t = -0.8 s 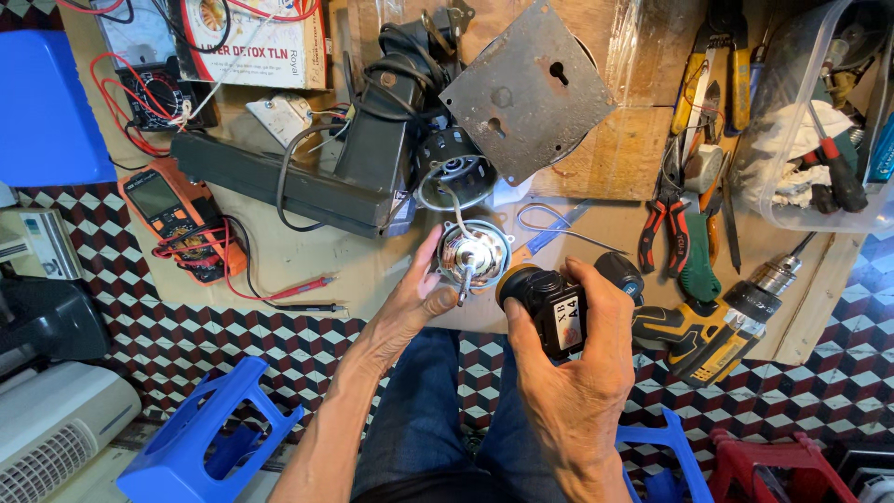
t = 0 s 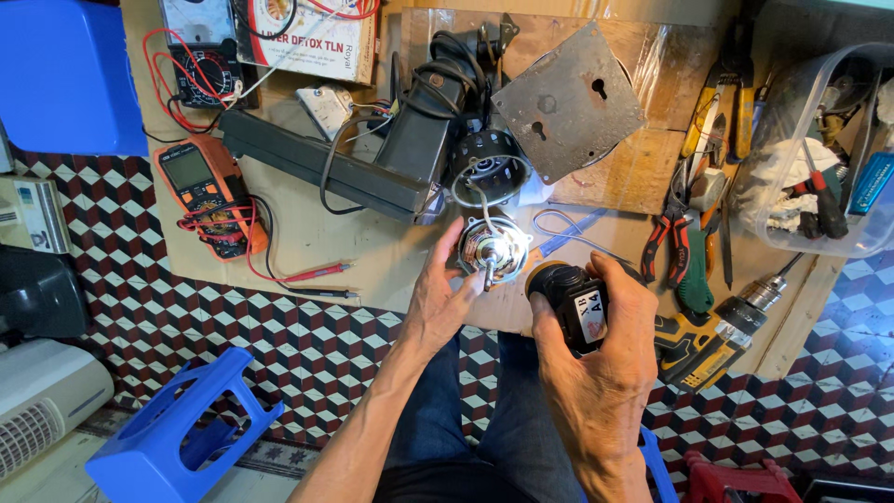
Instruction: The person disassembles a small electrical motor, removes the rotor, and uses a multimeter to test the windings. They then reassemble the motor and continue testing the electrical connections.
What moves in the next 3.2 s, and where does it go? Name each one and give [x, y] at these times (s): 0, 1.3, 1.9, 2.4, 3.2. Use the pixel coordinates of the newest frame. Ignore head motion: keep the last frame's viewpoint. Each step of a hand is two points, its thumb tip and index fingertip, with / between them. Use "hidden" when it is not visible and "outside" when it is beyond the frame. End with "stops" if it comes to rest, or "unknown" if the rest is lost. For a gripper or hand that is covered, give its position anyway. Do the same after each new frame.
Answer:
black and gold flashlight: [570, 303] [500, 303] [444, 287] [513, 334] [514, 295]
short gray looped wire: [567, 233] [567, 233] [557, 211] [657, 224] [632, 375]
left hand: [484, 277]/[457, 220] [477, 305]/[494, 278] [414, 283]/[438, 262] [495, 322]/[510, 319] [507, 295]/[501, 275]
right hand: [542, 305]/[599, 258] [557, 316]/[569, 275] [577, 210]/[580, 207] [642, 262]/[653, 246] [591, 350]/[593, 340]

